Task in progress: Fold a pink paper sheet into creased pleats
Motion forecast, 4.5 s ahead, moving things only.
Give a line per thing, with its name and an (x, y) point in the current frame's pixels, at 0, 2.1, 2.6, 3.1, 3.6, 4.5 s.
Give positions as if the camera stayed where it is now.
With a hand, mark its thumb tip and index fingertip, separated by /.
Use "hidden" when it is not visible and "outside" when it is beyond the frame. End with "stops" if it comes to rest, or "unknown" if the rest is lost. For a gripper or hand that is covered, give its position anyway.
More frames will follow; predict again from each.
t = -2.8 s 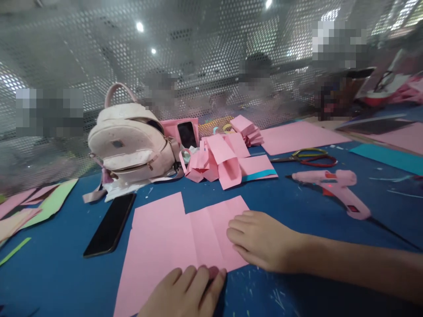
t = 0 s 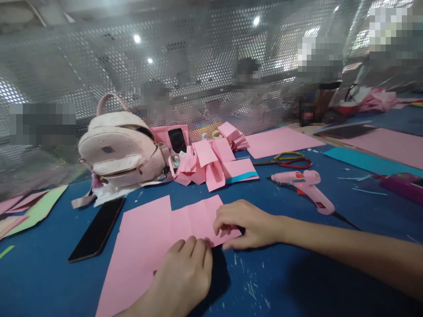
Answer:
creased pink paper sheet: (192, 231) (182, 240) (182, 239) (182, 238) (181, 237) (181, 234)
right hand: (221, 244)/(219, 236) (215, 248)/(221, 241) (211, 241)/(219, 241) (211, 237)/(215, 236) (209, 230)/(214, 234) (209, 224)/(212, 230)

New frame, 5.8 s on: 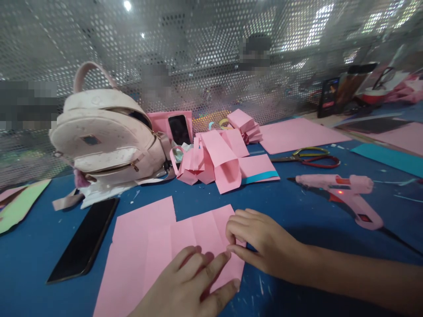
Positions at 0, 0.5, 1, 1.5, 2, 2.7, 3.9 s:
left hand: (222, 285)/(240, 279) (224, 289)/(241, 279) (221, 288)/(240, 279) (224, 293)/(244, 286) (221, 290)/(242, 282) (218, 286)/(240, 282) (222, 302)/(240, 282)
right hand: (230, 246)/(235, 248) (227, 243)/(236, 249) (229, 243)/(238, 249) (228, 243)/(236, 249) (229, 243)/(237, 249) (255, 284)/(245, 284) (262, 241)/(266, 255)

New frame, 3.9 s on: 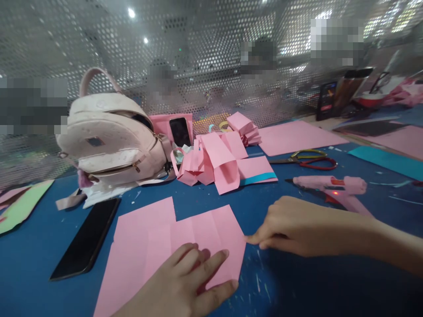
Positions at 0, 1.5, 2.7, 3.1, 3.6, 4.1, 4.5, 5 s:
creased pink paper sheet: (197, 245) (194, 247) (191, 251) (192, 251) (191, 253) (192, 252) (192, 250) (193, 245)
left hand: (220, 299)/(238, 279) (223, 283)/(242, 282) (220, 286)/(235, 284) (218, 289)/(235, 285) (218, 289)/(236, 282) (221, 298)/(235, 279) (222, 290)/(237, 283) (220, 290)/(239, 279)
right hand: (259, 240)/(263, 254) (233, 254)/(228, 254) (243, 276)/(246, 286) (233, 275)/(239, 267) (221, 265)/(236, 257) (223, 266)/(233, 255) (222, 259)/(233, 250) (232, 251)/(234, 254)

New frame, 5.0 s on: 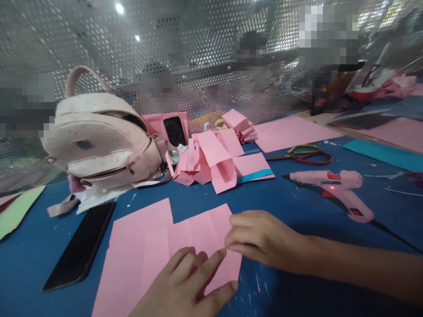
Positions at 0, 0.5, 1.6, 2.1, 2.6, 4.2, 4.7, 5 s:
creased pink paper sheet: (190, 247) (195, 246) (263, 310) outside (248, 308) (247, 264) stops
left hand: (219, 292)/(238, 280) (222, 302)/(240, 282) unknown
right hand: (230, 251)/(232, 254) (264, 256)/(252, 242) (245, 223)/(230, 209) (235, 229)/(238, 223) (239, 240)/(240, 233) (239, 231)/(236, 237) (241, 233)/(238, 240) (242, 235)/(243, 243)

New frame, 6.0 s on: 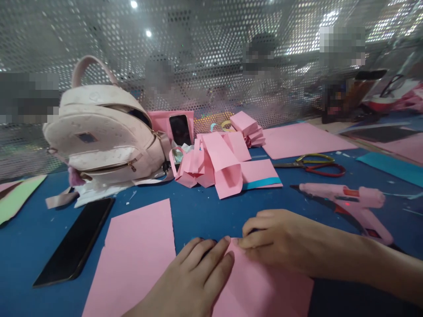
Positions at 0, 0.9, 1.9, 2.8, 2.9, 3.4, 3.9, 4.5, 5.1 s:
creased pink paper sheet: (250, 292) (241, 308) (223, 274) (227, 258) (227, 258) (226, 257) (225, 258) (225, 270) (225, 273)
left hand: (225, 287)/(234, 253) (198, 243)/(200, 236) (187, 264)/(210, 231) (186, 263)/(206, 214) (186, 262)/(206, 214) (184, 262)/(206, 215) (187, 263)/(206, 216) (202, 257)/(213, 229) (206, 263)/(215, 234)
right hand: (252, 250)/(254, 262) (248, 248)/(244, 242) (242, 228)/(238, 225) (243, 219)/(240, 216) (243, 219)/(240, 216) (243, 219)/(237, 215) (245, 215)/(237, 218) (244, 218)/(250, 228) (242, 220)/(253, 229)

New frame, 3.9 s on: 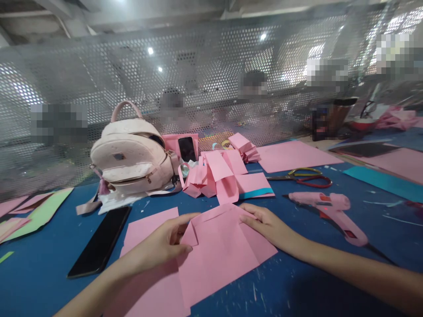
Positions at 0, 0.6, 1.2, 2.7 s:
creased pink paper sheet: (223, 249) (223, 258) (223, 261) (240, 282)
left hand: (194, 252)/(209, 216) (205, 245)/(214, 227) (208, 248)/(215, 231) (221, 281)/(230, 268)
right hand: (238, 214)/(234, 220) (237, 217)/(244, 228) (237, 220)/(247, 229) (237, 271)/(233, 258)

